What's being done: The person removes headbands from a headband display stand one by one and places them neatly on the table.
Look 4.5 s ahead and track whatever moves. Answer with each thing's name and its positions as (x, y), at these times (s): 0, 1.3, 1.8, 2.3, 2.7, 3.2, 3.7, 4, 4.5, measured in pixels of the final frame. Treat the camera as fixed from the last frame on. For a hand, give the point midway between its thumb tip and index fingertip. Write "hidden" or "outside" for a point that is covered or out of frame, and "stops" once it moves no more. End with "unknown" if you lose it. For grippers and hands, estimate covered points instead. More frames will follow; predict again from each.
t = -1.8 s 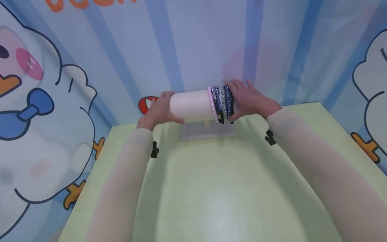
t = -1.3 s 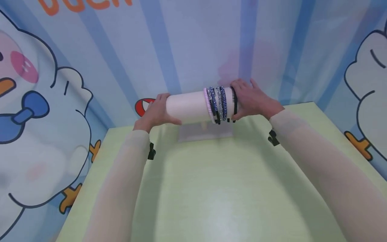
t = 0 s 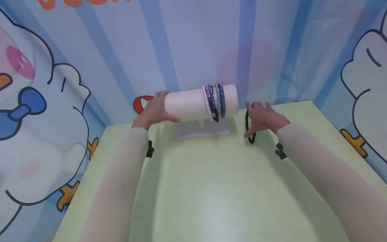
right hand: (241, 120) (235, 126) (235, 113) (233, 107) (227, 103) (221, 100) (216, 102) stops

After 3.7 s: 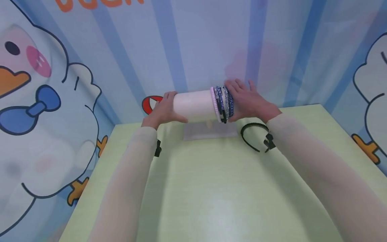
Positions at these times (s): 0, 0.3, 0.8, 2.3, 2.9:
blue rhinestone headband: (231, 103) (231, 103) (231, 103) (241, 102) (244, 102)
right hand: (224, 104) (223, 105) (225, 104) (234, 103) (236, 104)

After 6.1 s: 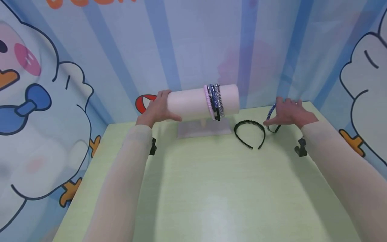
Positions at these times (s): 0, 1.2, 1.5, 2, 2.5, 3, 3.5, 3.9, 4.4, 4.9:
blue rhinestone headband: (275, 118) (277, 124) (278, 125) (278, 126) (279, 128) (278, 130) stops
right hand: (265, 113) (266, 115) (266, 116) (267, 118) (267, 120) (267, 122) (267, 122) (267, 118) (260, 109) (259, 102)

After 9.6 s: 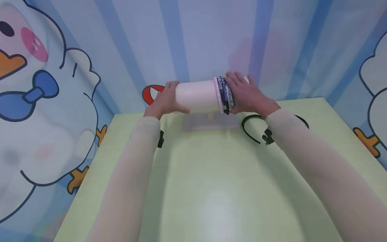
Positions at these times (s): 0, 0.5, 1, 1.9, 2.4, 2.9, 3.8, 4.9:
silver rhinestone headband: (232, 95) (232, 95) (235, 95) (240, 96) (243, 95) (246, 95) (267, 100) (296, 107)
right hand: (224, 98) (225, 97) (228, 97) (232, 97) (235, 96) (238, 96) (258, 102) (281, 98)

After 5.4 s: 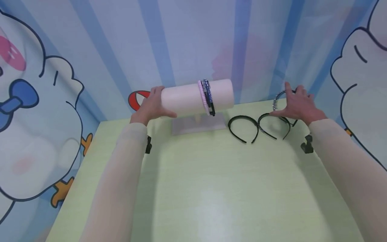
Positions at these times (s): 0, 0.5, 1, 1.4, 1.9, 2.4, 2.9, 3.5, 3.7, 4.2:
silver rhinestone headband: (285, 108) (295, 113) (300, 115) (303, 117) (304, 121) (303, 123) (304, 126) stops
right hand: (271, 99) (280, 104) (285, 105) (290, 108) (290, 111) (290, 113) (290, 113) (281, 102) (276, 99) (259, 92)

